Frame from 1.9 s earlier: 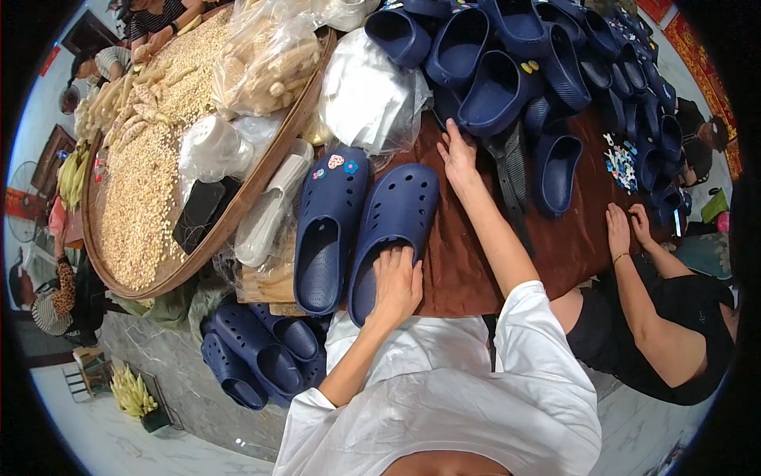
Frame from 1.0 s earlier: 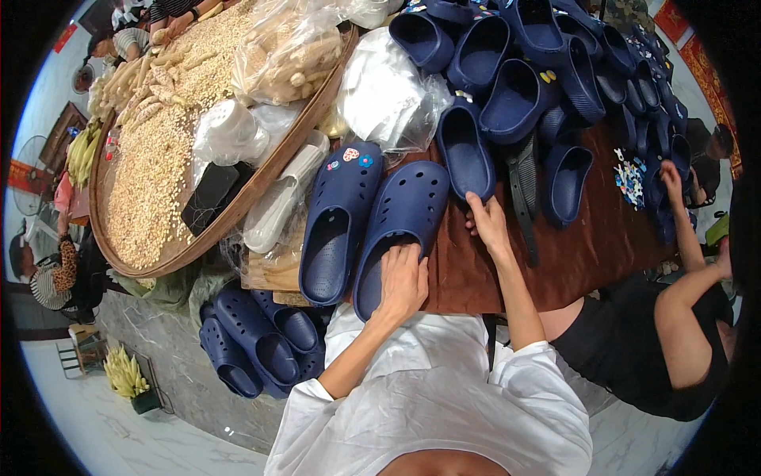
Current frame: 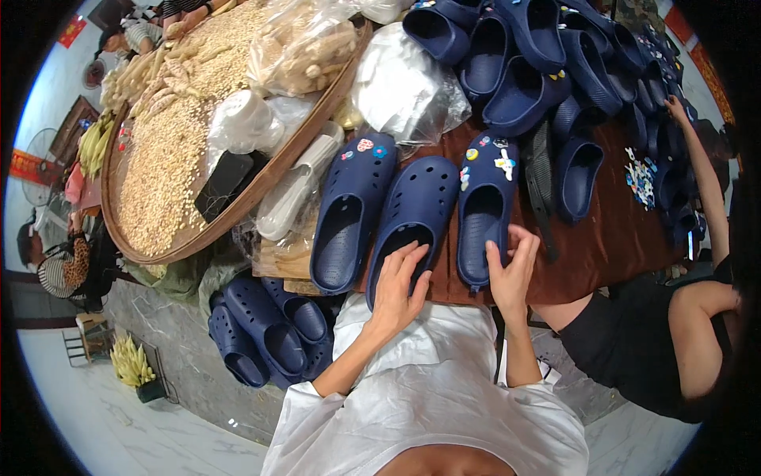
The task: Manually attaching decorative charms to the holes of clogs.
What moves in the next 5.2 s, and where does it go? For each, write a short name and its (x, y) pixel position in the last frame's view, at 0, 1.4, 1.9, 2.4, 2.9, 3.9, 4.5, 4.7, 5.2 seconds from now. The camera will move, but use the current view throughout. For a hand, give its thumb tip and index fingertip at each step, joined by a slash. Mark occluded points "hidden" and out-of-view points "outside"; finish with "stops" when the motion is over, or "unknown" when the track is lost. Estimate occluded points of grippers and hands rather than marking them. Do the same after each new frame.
navy clog with assorted charms: (486, 208) (469, 262) (466, 276) (464, 280) (465, 283) stops
white figure charm: (505, 163) (500, 231) (501, 257) (511, 235) (503, 235) (486, 234) (486, 244) (489, 247) (497, 191)
round yellow charm: (472, 154) (464, 216) (461, 225) (459, 234) hidden hidden hidden hidden hidden
small pink and blue charm: (484, 140) (483, 209) (482, 217) (480, 225) (479, 223) hidden hidden hidden (476, 191)
small pink and blue charm: (465, 171) (454, 236) (449, 242) (447, 253) hidden hidden hidden hidden hidden
left hand: (426, 273)/(423, 246) (454, 282)/(474, 247) (443, 289)/(465, 255) (447, 298)/(465, 266) (463, 249)/(467, 224) (459, 249)/(464, 235) (457, 256)/(462, 240) (460, 255)/(464, 241) (474, 249)/(466, 240)
right hand: (493, 245)/(507, 232) (492, 235)/(506, 234) (507, 249)/(503, 251) (485, 231)/(510, 231) (489, 226)/(498, 226) (478, 234)/(482, 222) (472, 241)/(482, 234) (473, 242)/(483, 239) (480, 186)/(485, 186)

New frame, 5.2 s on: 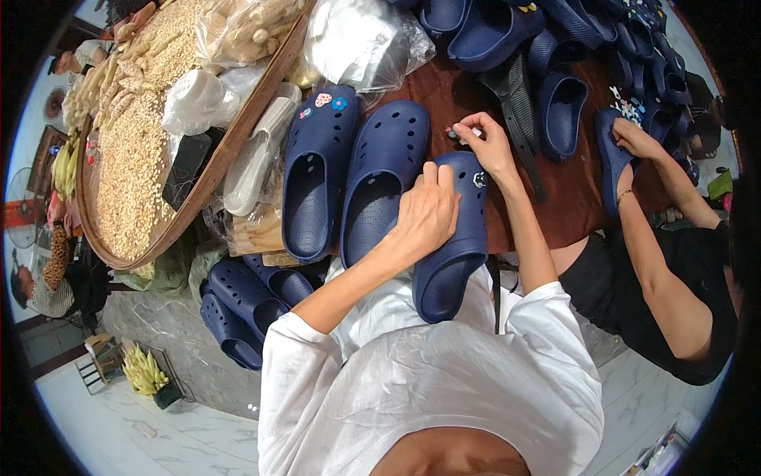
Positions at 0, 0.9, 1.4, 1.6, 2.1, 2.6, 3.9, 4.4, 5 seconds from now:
small pink and blue charm: hidden hidden hidden hidden (430, 209) (429, 208) hidden (444, 143) (444, 143)
left hand: (456, 194)/(446, 185) (458, 178)/(460, 168) (453, 194)/(457, 173) (450, 220)/(454, 197) (432, 245)/(440, 222) (431, 256)/(430, 223) (435, 264)/(433, 229) (430, 245)/(422, 230) (438, 232)/(420, 226)
right hand: (456, 128)/(462, 128) (476, 172)/(487, 163) (474, 173)/(487, 169) (473, 170)/(484, 172) (482, 146)/(481, 137) (466, 181)/(463, 164) (458, 157)/(455, 149) (461, 220)/(461, 208) (452, 244)/(456, 235)

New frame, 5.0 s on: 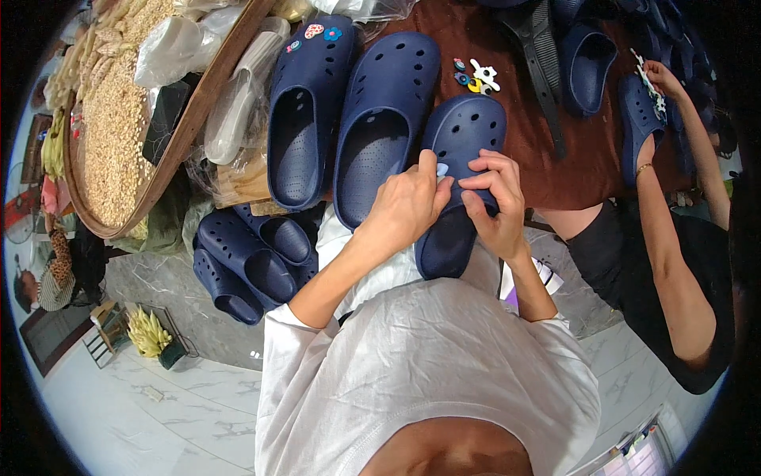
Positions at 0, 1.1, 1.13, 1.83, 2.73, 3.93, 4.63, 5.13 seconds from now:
navy clog with assorted charms: (459, 184) (456, 172) (454, 173) (462, 171) (459, 170) (461, 171) (456, 170) (470, 163)
left hand: (446, 179)/(425, 171) (429, 227)/(457, 226) (422, 216)/(454, 216) (416, 184)/(437, 184) (410, 187)/(433, 183) (421, 176)/(441, 165) (426, 182)/(448, 172) (416, 197)/(437, 182)
right hand: (462, 195)/(467, 185) (457, 200)/(467, 183) (457, 201)/(468, 184) (445, 185)/(438, 171) (445, 179)/(448, 171) (444, 168)/(450, 158) (472, 80)/(473, 74) (540, 154)/(547, 140)

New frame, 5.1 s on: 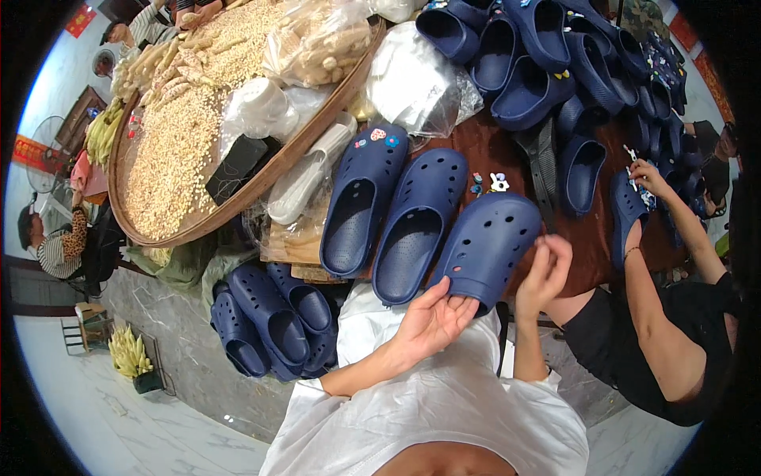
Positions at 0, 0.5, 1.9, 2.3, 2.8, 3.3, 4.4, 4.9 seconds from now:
navy clog with heart and flower charms: (361, 194) (361, 194) (365, 188) (347, 240) (341, 281) (358, 287) (409, 256) (411, 255)
plain navy clog: (419, 220) (398, 225) (421, 220) (443, 208) (352, 106) (348, 115) (349, 123) (349, 123)
navy clog with assorted charms: (485, 250) (457, 150) (403, 106) stops
red and white heart charm: (377, 134) (377, 134) (379, 135) (354, 184) (345, 231) (377, 238) hidden hidden
blue flower charm: (391, 142) (391, 142) (393, 142) (369, 194) (362, 239) (392, 250) hidden hidden
small pink and blue charm: (360, 143) (360, 143) (362, 143) (335, 197) (328, 246) (355, 249) (431, 213) (430, 217)
left hand: (441, 278)/(458, 268) (409, 211)/(445, 197) (365, 170)/(379, 173) (333, 240)/(347, 227) (338, 299)/(347, 302) (357, 304)/(368, 308) (407, 254)/(421, 254) (410, 256)/(419, 233)
right hand: (538, 247)/(543, 236) (448, 275)/(471, 235) (416, 271)/(451, 230) (457, 251)/(479, 221) (379, 137)/(394, 100) (378, 145)/(396, 119) (447, 215)/(445, 199) (430, 224)/(428, 212)

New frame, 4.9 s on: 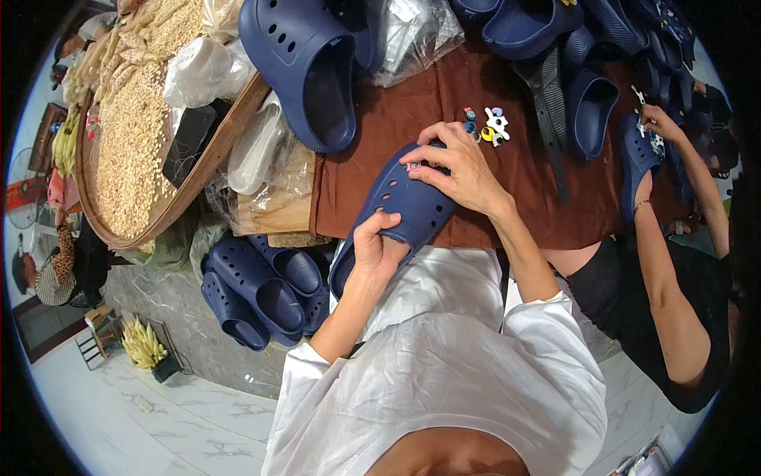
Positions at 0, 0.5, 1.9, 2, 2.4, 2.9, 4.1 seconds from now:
navy clog with heart and flower charms: (396, 212) (406, 207) (398, 205) (395, 207) (395, 206) (395, 206) (218, 133)
blue flower charm: hidden (455, 173) (479, 105) (487, 96) stops
small pink and blue charm: (414, 167) (467, 124) hidden hidden hidden hidden hidden
left hand: (394, 215)/(403, 183) (390, 214)/(403, 184) (383, 206)/(399, 175) (384, 208)/(399, 174) (386, 208)/(399, 177) (381, 185)/(402, 176) (182, 168)/(200, 139)
right hand: (415, 173)/(411, 159) (469, 123)/(470, 117) (456, 139)/(461, 119) (436, 158)/(441, 133) (431, 161)/(442, 151) (474, 127)/(480, 125) (455, 119)/(456, 101)

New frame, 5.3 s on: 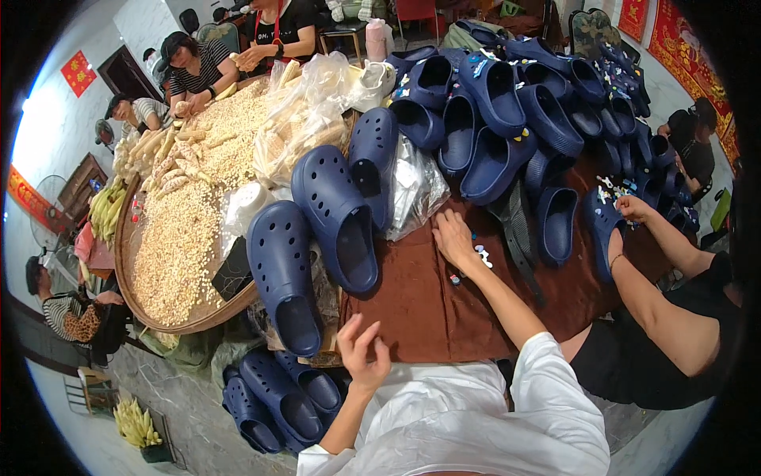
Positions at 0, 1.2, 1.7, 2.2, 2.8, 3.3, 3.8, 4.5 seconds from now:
navy clog with blue lettering charm: (492, 93) (495, 96) (445, 257) (414, 312) stops
white cartoon charm: hidden hidden (446, 193) (421, 258) (423, 269) (423, 266) (447, 256) hidden
blue lettering charm: (479, 68) (479, 71) (435, 236) (400, 308) (397, 304) hidden hidden hidden
left hand: (375, 339)/(374, 323) (413, 285)/(414, 269) (405, 287)/(391, 263) (407, 330)/(381, 291) (393, 306)/(383, 279) (405, 279)/(391, 262) (405, 274)/(394, 263) (404, 282)/(391, 268)
right hand: (437, 231)/(439, 221) (494, 142)/(498, 126) (446, 331)/(452, 316) (428, 383)/(426, 376) (452, 271)/(454, 263) (414, 273)/(429, 253) (447, 263)/(448, 259) (423, 293)/(440, 282)

